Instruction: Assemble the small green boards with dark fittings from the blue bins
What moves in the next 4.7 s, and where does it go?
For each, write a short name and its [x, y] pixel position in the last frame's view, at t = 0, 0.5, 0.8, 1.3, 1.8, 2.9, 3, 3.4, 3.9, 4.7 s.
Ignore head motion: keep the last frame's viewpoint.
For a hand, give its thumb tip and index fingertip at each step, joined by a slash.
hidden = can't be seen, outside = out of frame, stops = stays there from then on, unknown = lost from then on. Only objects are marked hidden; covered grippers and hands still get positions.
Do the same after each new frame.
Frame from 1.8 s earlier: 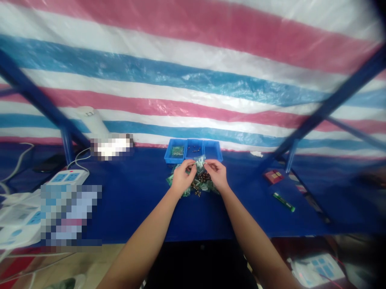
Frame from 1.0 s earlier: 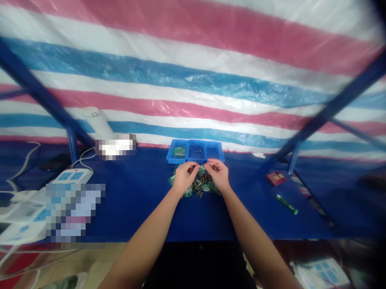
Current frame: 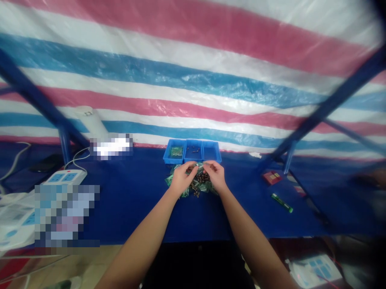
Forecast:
small green circuit board: [200, 165] [201, 163] [180, 151] [176, 152] stops
left hand: [197, 169]/[197, 164] [197, 168]/[196, 167] [180, 158]/[176, 152] [185, 163]/[188, 161] [190, 166]/[193, 164] [192, 168]/[195, 165] [192, 167]/[195, 165] [195, 169]/[198, 166] [198, 170]/[202, 165] [199, 170]/[200, 168]
right hand: [205, 166]/[205, 164] [205, 166]/[205, 160] [207, 164]/[204, 162] [196, 179]/[195, 176] [197, 178]/[196, 177] [198, 177]/[197, 176] [198, 177]/[197, 177] [202, 168]/[200, 168] [202, 168]/[202, 163] [201, 168]/[202, 167]

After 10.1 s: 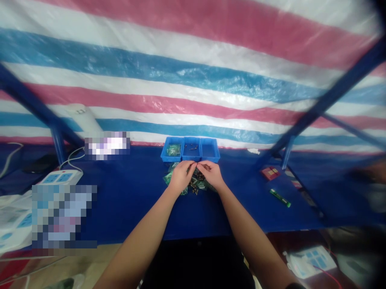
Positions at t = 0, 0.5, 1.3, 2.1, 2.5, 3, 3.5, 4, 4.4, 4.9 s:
right hand: [199, 166]/[197, 166] [200, 165]/[198, 161] [200, 164]/[199, 163] [192, 178]/[192, 175] [194, 176]/[192, 176] [195, 176]/[192, 174] [194, 175]/[193, 174] [199, 171]/[195, 168] [195, 176]/[196, 175] [198, 166]/[199, 169]

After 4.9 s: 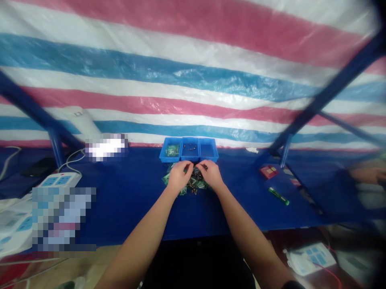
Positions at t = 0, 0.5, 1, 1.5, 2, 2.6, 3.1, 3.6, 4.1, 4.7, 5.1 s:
small dark fitting: [196, 165] [196, 162] [195, 163] [196, 162] [195, 162] [197, 163] [196, 163] [197, 164] [197, 164] [198, 154] hidden
right hand: [197, 166]/[197, 169] [198, 164]/[196, 164] [199, 165]/[196, 165] [200, 164]/[197, 165] [199, 166]/[195, 163] [200, 165]/[196, 166] [199, 166]/[196, 165] [200, 165]/[197, 168] [199, 165]/[199, 171] [201, 158]/[197, 156] [199, 170]/[198, 167]

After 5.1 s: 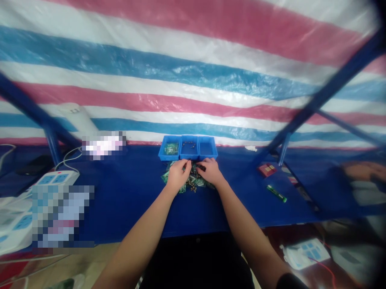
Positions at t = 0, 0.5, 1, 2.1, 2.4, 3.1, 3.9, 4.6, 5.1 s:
left hand: [190, 163]/[190, 167] [191, 164]/[191, 167] [191, 164]/[192, 168] [192, 165]/[192, 168] [192, 164]/[192, 167] [186, 161]/[186, 158] [188, 162]/[189, 160] [193, 165]/[195, 162] [194, 166]/[196, 161]
right hand: [198, 169]/[197, 165] [204, 165]/[202, 162] [205, 166]/[200, 163] [203, 168]/[200, 166] [206, 164]/[203, 162] [199, 166]/[197, 162] [197, 166]/[196, 164] stops

